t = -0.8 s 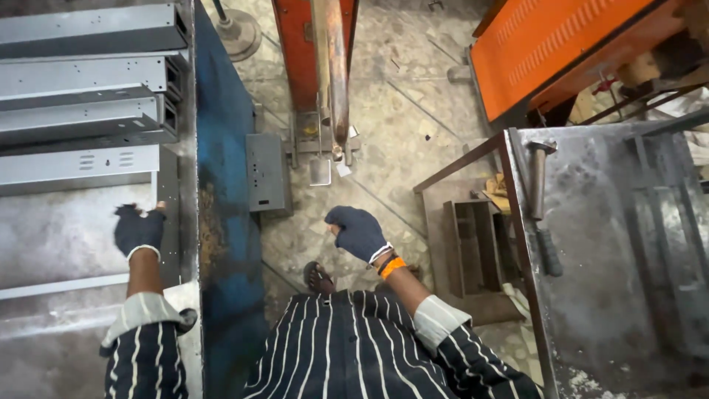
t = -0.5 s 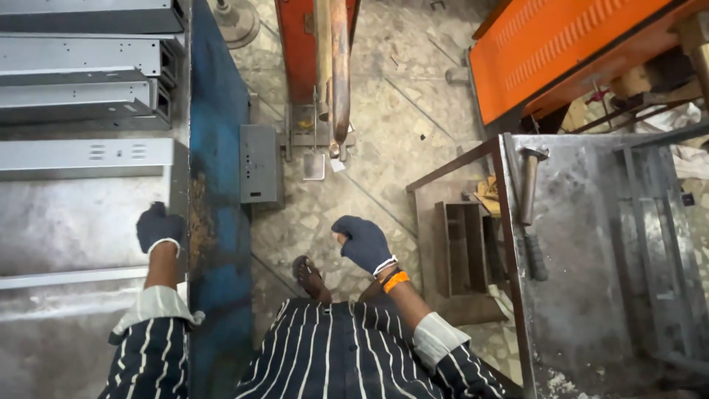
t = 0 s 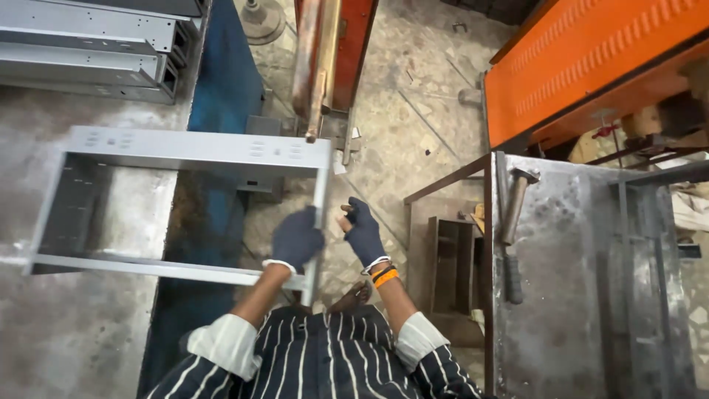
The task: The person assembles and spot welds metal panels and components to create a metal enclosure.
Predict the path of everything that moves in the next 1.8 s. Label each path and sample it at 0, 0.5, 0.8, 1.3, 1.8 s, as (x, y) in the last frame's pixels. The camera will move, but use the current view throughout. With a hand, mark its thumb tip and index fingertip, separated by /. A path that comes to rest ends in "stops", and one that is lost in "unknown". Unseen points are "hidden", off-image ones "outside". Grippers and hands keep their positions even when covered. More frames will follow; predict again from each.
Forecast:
gray sheet-metal enclosure frame: (183, 207) (385, 248) (417, 272) (353, 237) (363, 194)
left hand: (320, 233)/(318, 217) (401, 255)/(393, 244) (409, 283)/(404, 273) (351, 250)/(344, 236) (365, 213)/(360, 208)
right hand: (338, 216)/(349, 200) (423, 219)/(409, 209) (422, 237)/(406, 223) (355, 197)/(339, 183) (400, 183)/(389, 181)

